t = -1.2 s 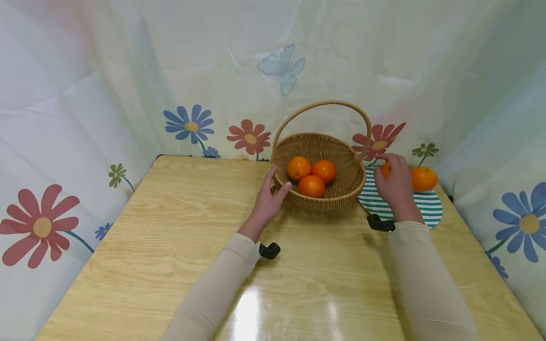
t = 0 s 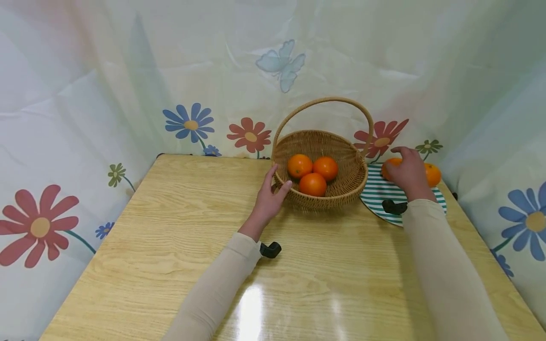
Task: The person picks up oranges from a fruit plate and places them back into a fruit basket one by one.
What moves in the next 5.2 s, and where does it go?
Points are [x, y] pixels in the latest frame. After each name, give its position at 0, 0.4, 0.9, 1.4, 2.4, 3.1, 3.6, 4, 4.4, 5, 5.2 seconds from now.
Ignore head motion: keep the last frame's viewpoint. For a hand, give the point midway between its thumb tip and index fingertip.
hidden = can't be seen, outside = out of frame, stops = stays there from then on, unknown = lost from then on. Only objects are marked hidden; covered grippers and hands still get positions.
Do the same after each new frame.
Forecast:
right hand: [401, 156] [400, 159] [400, 164] [399, 168] [395, 176] [398, 177] [399, 173] [400, 171] [400, 169] [399, 167] [397, 165]

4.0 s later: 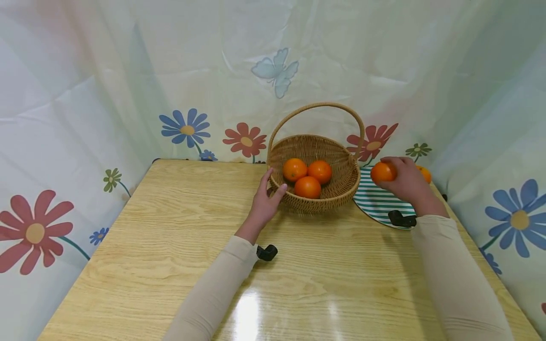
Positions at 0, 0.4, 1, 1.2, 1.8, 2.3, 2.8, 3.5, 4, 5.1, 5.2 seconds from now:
small orange: [383, 173] [383, 171] [381, 169] [380, 167] [371, 163] [362, 162] [355, 164] [350, 167] [325, 186] stops
right hand: [391, 173] [391, 171] [389, 169] [387, 167] [380, 163] [371, 162] [363, 162] [358, 165] [362, 169] [368, 173] [369, 173]

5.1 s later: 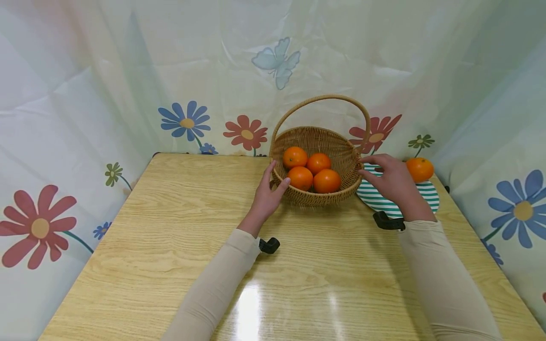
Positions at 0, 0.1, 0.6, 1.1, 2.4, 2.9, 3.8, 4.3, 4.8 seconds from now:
right hand: [371, 168] [373, 167] [377, 166] [382, 165] [398, 157] [405, 155] [417, 156] [421, 160] [423, 165]

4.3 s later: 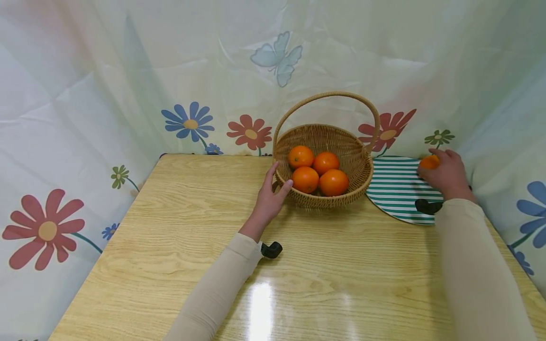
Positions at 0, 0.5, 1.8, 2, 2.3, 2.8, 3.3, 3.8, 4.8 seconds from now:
large orange: [433, 167] [431, 167] [431, 173] [429, 174] [425, 175] [417, 177] [409, 181] [400, 183] [392, 171]
right hand: [439, 159] [441, 163] [442, 170] [442, 171] [438, 171] [430, 172] [421, 176] [414, 175] [411, 161]

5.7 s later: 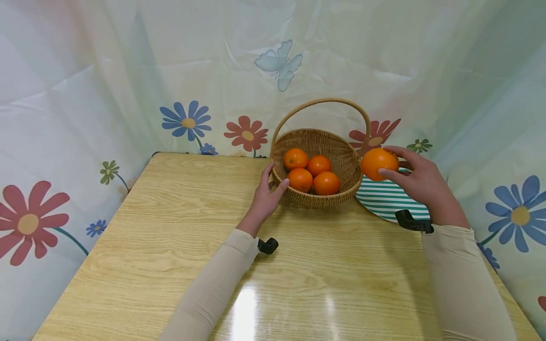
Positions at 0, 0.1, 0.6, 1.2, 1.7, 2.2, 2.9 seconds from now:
large orange: [380, 165] [378, 164] [364, 165] [350, 166] [340, 171] [313, 184] [313, 184]
right hand: [394, 159] [393, 158] [380, 161] [367, 162] [359, 166] [355, 171] [356, 176]

